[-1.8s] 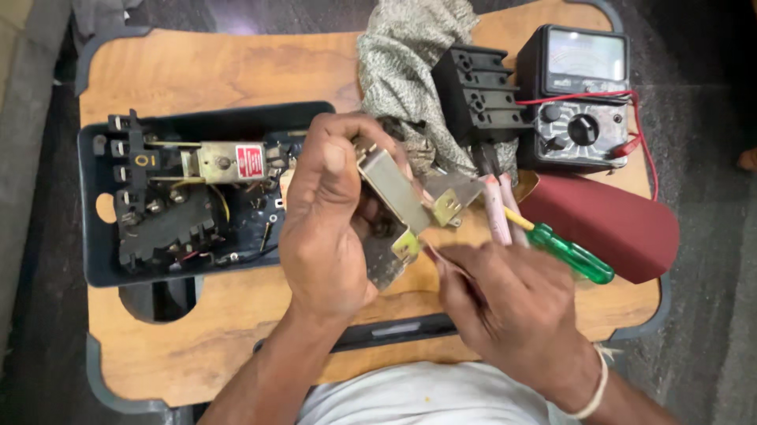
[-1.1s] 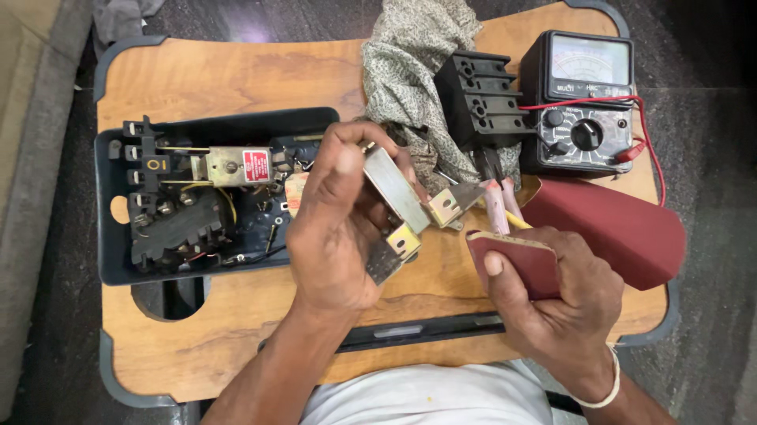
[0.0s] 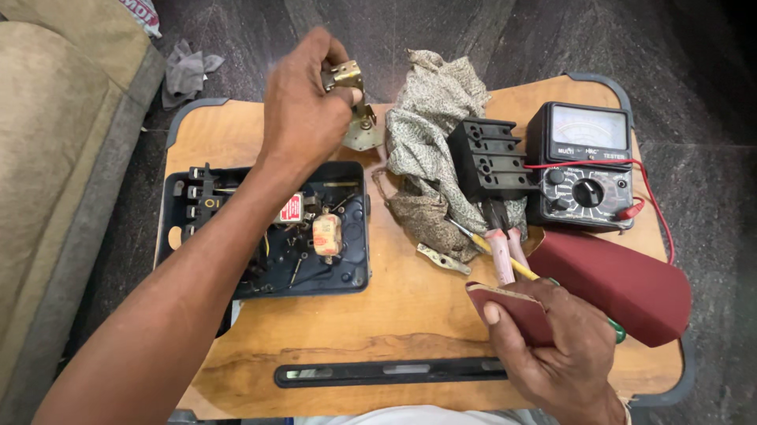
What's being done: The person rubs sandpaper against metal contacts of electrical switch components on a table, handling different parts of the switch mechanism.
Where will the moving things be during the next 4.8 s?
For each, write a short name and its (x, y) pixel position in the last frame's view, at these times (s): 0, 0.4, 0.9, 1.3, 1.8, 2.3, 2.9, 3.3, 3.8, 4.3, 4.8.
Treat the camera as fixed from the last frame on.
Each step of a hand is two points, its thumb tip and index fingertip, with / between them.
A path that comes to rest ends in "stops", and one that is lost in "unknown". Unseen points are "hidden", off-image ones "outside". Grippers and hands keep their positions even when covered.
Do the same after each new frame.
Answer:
folded red sandpaper piece: (516, 314) (510, 314) (512, 310) (495, 299) (476, 296) (471, 299) (465, 301) (480, 275) (481, 266) (488, 262) (483, 251)
brass bracket with iron core: (355, 106) (367, 131) (360, 134) stops
switch mechanism with copper strip and black contact bar: (213, 203) (213, 203) (213, 203) (211, 194) (209, 183) (271, 205) (239, 196) (352, 225) (421, 247) (425, 252) (447, 274)
metal cover with red label: (290, 209) (290, 209) (290, 209) (290, 209) (304, 205) (295, 201) (267, 181) (326, 185) (386, 208) (391, 225) (411, 252)
left hand: (350, 90)/(337, 71) (361, 119)/(352, 100) (348, 127)/(337, 92) (249, 211)/(248, 189) (275, 237)/(259, 178) (265, 227)/(260, 187) (262, 226)/(235, 170) (314, 230)/(328, 168) (376, 237)/(399, 194) (380, 260)/(405, 213) (405, 287)/(434, 233)
right hand: (491, 301)/(505, 290) (486, 305)/(496, 293) (485, 300)/(498, 288) (471, 289)/(502, 267) (449, 286)/(476, 265) (446, 292)/(469, 273) (439, 296)/(463, 276) (465, 280)/(502, 229) (444, 300)/(470, 233) (432, 335)/(483, 220) (421, 334)/(459, 248)

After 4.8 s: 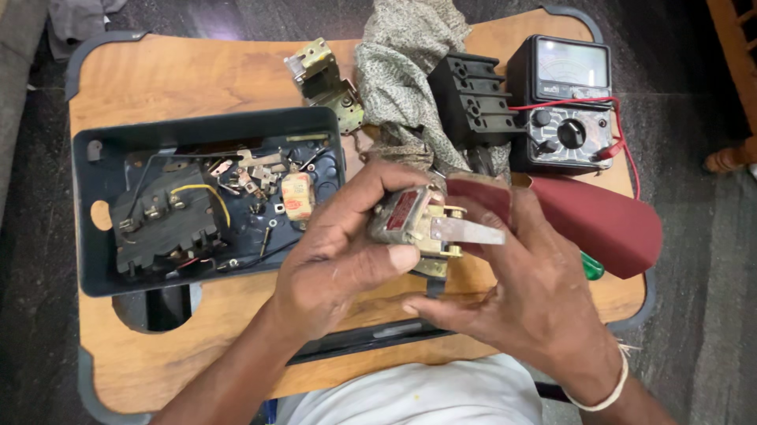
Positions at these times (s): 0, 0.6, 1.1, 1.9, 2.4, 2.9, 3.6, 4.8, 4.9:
folded red sandpaper piece: (478, 208) (542, 229) (543, 223) (508, 210) (598, 207) (502, 222) (506, 219) (513, 207) (513, 221)
switch mechanism with copper strip and black contact bar: (438, 236) (519, 198) (518, 195) (475, 217) (436, 226) (439, 229) (438, 233) (450, 246) (451, 253)
metal cover with red label: (400, 215) (416, 141) (408, 140) (398, 139) stops
left hand: (404, 257)/(428, 190) (422, 171)/(394, 146) (407, 143)/(410, 92) (459, 253)/(460, 186) (440, 252)/(427, 202) (444, 254)/(440, 192) (440, 253)/(437, 193) (441, 270)/(452, 211) (458, 270)/(456, 213)
right hand: (412, 303)/(452, 206) (458, 271)/(529, 174) (464, 270)/(539, 172) (423, 290)/(474, 204) (551, 230)/(568, 191) (470, 225)/(497, 164) (474, 212)/(488, 162) (480, 203)/(520, 138) (476, 214)/(510, 151)

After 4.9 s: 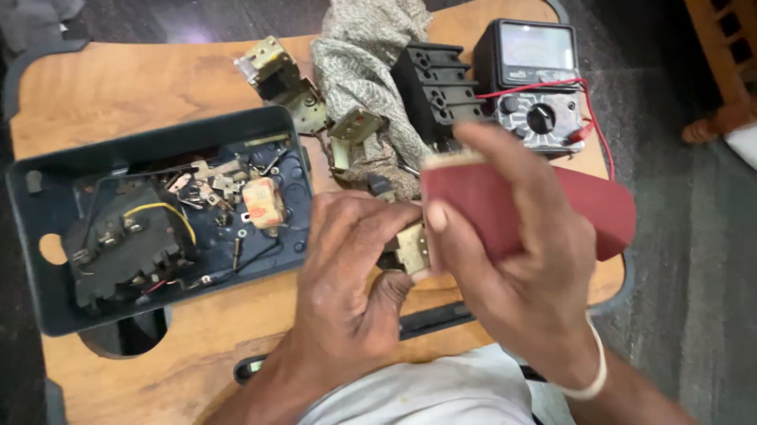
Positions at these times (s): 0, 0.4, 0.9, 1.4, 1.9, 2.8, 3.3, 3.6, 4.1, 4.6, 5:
folded red sandpaper piece: (475, 209) (578, 204) (465, 231) (455, 232) (447, 256) (441, 267) (455, 230) (454, 228) (451, 259) (449, 232) (448, 228)
switch mechanism with copper strip and black contact bar: (412, 249) (416, 240) (399, 247) (396, 250) (395, 250) (398, 251) (402, 252) (405, 252) (397, 243) stops
left hand: (423, 264)/(416, 204) (427, 268)/(416, 215) (422, 267)/(409, 214) (419, 266)/(408, 214) (421, 266)/(405, 215) (415, 270)/(412, 214) (415, 267)/(412, 214) (415, 269)/(412, 214) (422, 257)/(408, 208) stops
right hand: (437, 204)/(467, 133) (535, 211)/(625, 133) (430, 233)/(464, 161) (422, 222)/(434, 182) (413, 248)/(417, 209) (401, 258)/(410, 223) (423, 223)/(430, 188) (422, 227)/(434, 190) (414, 242)/(417, 208) (419, 231)/(424, 199) (421, 221)/(424, 191)

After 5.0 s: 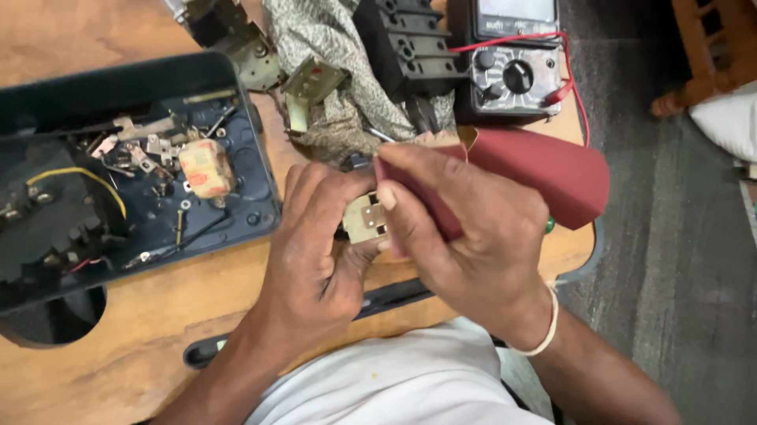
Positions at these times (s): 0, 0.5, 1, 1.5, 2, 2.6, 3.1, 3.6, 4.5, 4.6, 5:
folded red sandpaper piece: (422, 198) (431, 243) (477, 229) (460, 206) (442, 194) (445, 230) (433, 203) (424, 205) (439, 229) (430, 192) (425, 194)
left hand: (387, 232)/(373, 179) (397, 231)/(386, 179) (395, 228)/(383, 176) (399, 242)/(377, 183) (401, 245)/(375, 192) (395, 241)/(377, 182) (388, 239)/(382, 186) (395, 244)/(377, 186) (389, 233)/(373, 182) stops
right hand: (392, 191)/(396, 157) (392, 228)/(399, 193) (447, 220)/(443, 196) (442, 202)/(480, 117) (416, 184)/(425, 141) (406, 215)/(412, 175) (409, 194)/(409, 165) (390, 196)/(393, 167) (409, 213)/(410, 186) (405, 182)/(403, 153) (403, 182)/(401, 153)

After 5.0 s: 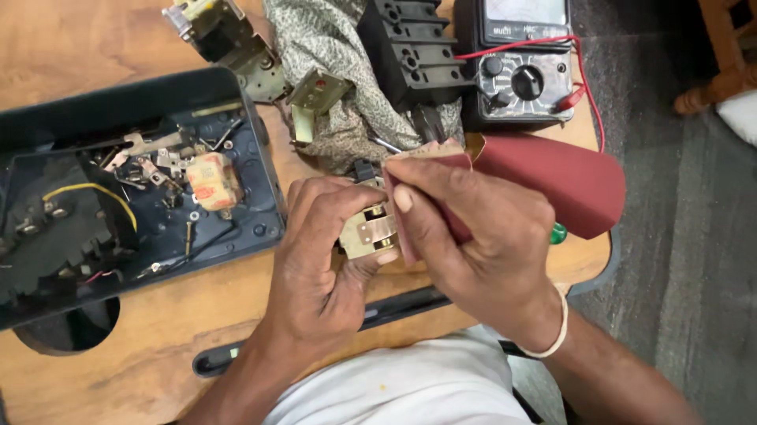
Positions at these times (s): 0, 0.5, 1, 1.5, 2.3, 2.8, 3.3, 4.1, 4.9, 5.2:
folded red sandpaper piece: (431, 203) (431, 244) (432, 243) (417, 212) (420, 214) (428, 245) (426, 231) (419, 248) (485, 205) (436, 187)
left hand: (394, 245)/(375, 193) (399, 240)/(382, 186) (399, 239)/(384, 189) (392, 248)/(383, 191) (388, 241)/(380, 187) (396, 243)/(385, 192) (395, 242)/(384, 194) (383, 241)/(379, 188) (409, 251)/(377, 198) (399, 253)/(378, 199)
right hand: (409, 190)/(406, 162) (409, 213)/(400, 190) (401, 221)/(398, 197) (398, 206)/(392, 177) (393, 204)/(390, 179) (394, 236)/(388, 208) (400, 232)/(393, 207) (391, 243)/(382, 223) (458, 202)/(500, 142) (405, 187)/(442, 126)

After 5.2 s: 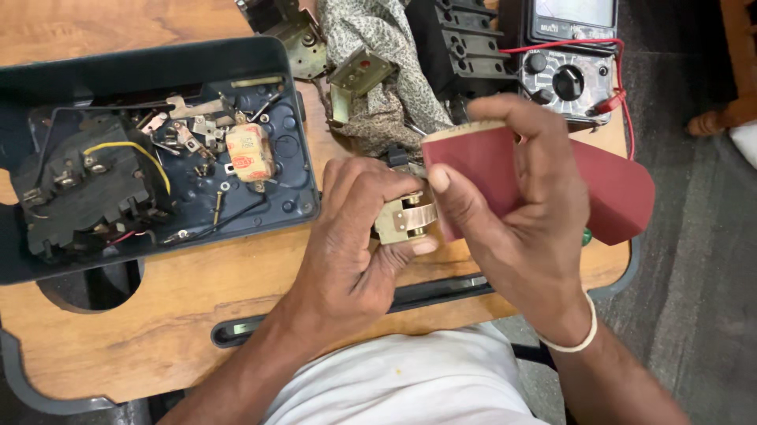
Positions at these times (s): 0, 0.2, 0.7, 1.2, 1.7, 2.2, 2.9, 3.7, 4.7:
folded red sandpaper piece: (474, 177) (486, 204) (467, 184) (476, 205) (469, 193) (469, 179) (467, 169) (461, 170) (474, 198)
left hand: (432, 240)/(416, 184) (430, 239)/(415, 189) (419, 233)/(410, 184) (419, 235)/(414, 184) (417, 233)/(412, 181) (415, 227)/(412, 180) (419, 230)/(412, 182) (419, 227)/(413, 179) (408, 228)/(408, 175)
right hand: (443, 175)/(487, 117) (449, 201)/(496, 145) (438, 187)/(479, 133) (437, 203)/(479, 141) (434, 193)/(477, 133) (435, 181)/(477, 124) (437, 175)/(479, 115) (430, 172)/(473, 114) (437, 195)/(479, 136)

